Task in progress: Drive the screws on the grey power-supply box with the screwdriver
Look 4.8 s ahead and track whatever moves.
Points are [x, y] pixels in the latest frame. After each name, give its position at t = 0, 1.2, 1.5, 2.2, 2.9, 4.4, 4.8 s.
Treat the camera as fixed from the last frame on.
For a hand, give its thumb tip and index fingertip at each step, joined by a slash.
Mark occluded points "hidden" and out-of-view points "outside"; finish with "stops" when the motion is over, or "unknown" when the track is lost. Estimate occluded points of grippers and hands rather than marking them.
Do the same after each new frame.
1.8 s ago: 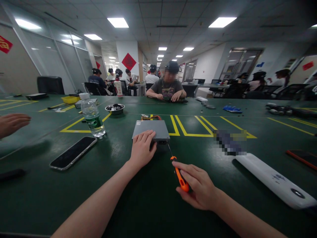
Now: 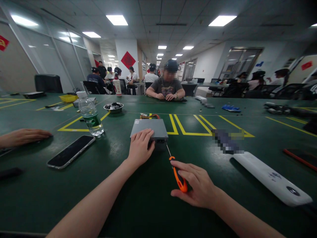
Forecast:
orange and black screwdriver: [175, 167] [176, 166] [179, 166] [176, 165] [176, 166] [170, 164] [162, 168]
right hand: [174, 193]/[176, 176] [176, 180]/[173, 174] [175, 176]/[175, 174] [177, 173]/[173, 173] [175, 174]/[173, 172] [169, 171]/[166, 171] [163, 182]/[155, 177]

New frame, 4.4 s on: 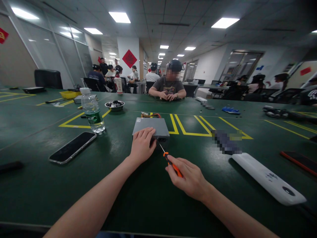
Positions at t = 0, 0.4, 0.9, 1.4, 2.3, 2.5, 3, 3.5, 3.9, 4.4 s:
orange and black screwdriver: [171, 163] [163, 166] [162, 166] [160, 165] [165, 163] [163, 164] stops
right hand: [170, 169]/[167, 169] [163, 180]/[156, 174] [162, 182]/[156, 176] [159, 186]/[156, 175] [163, 177]/[159, 174] [165, 182]/[158, 173] [165, 179]/[155, 175] [165, 180]/[156, 175] [163, 182]/[156, 173] [164, 186]/[156, 173]

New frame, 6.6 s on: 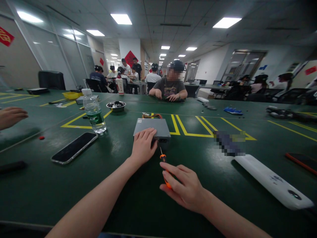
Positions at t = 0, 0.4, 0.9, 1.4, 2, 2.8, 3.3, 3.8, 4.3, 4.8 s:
orange and black screwdriver: [164, 166] [162, 167] [162, 167] [164, 167] [162, 167] [163, 167] [179, 167] stops
right hand: [164, 186]/[163, 177] [160, 189]/[160, 178] [162, 189]/[159, 178] [162, 187]/[162, 177] [162, 197]/[162, 176] [161, 189]/[162, 178] [182, 184]/[180, 175] [180, 183]/[176, 173] [177, 176]/[177, 176] [175, 176]/[174, 172]

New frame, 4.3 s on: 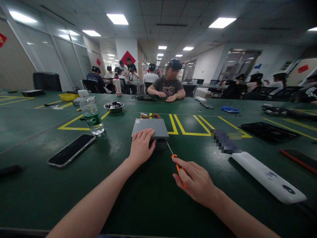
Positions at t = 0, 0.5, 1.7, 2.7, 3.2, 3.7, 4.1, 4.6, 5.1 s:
orange and black screwdriver: [178, 166] [177, 164] [173, 166] stops
right hand: [176, 175]/[176, 175] [174, 175]/[172, 171] [170, 191]/[171, 172] [171, 187]/[172, 171] [171, 188]/[169, 173] [170, 189]/[167, 173] [172, 186]/[167, 171] stops

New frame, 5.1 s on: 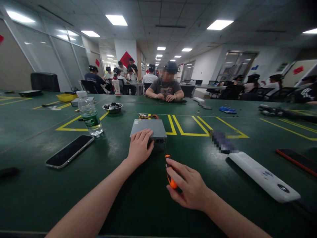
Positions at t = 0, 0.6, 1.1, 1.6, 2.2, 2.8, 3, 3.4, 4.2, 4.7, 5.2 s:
orange and black screwdriver: [169, 166] [172, 166] [172, 166] [176, 164] [168, 167] [166, 166] [160, 167] [157, 167] stops
right hand: [170, 186]/[167, 172] [168, 185]/[167, 174] [167, 183]/[167, 172] [170, 180]/[170, 172] [167, 178]/[166, 177] [164, 179]/[163, 175] [159, 190]/[154, 174] [151, 195]/[155, 177] [158, 191]/[152, 173] stops

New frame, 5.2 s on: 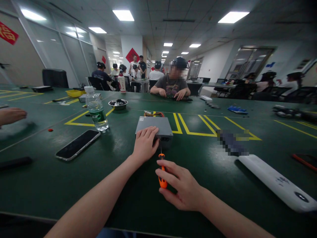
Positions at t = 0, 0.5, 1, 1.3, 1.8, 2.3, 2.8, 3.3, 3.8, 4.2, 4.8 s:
orange and black screwdriver: [162, 165] [162, 165] [162, 165] [165, 165] [163, 164] [165, 164] [169, 165] [164, 165] [173, 164] [183, 166] [184, 163]
right hand: [162, 190]/[156, 173] [162, 189]/[158, 175] [161, 191]/[157, 174] [161, 188]/[163, 175] [160, 186]/[161, 174] [164, 179]/[161, 173] [175, 172]/[165, 166] [164, 168]/[161, 170] [172, 167]/[174, 168] [182, 169]/[184, 170] [186, 168]/[181, 162]

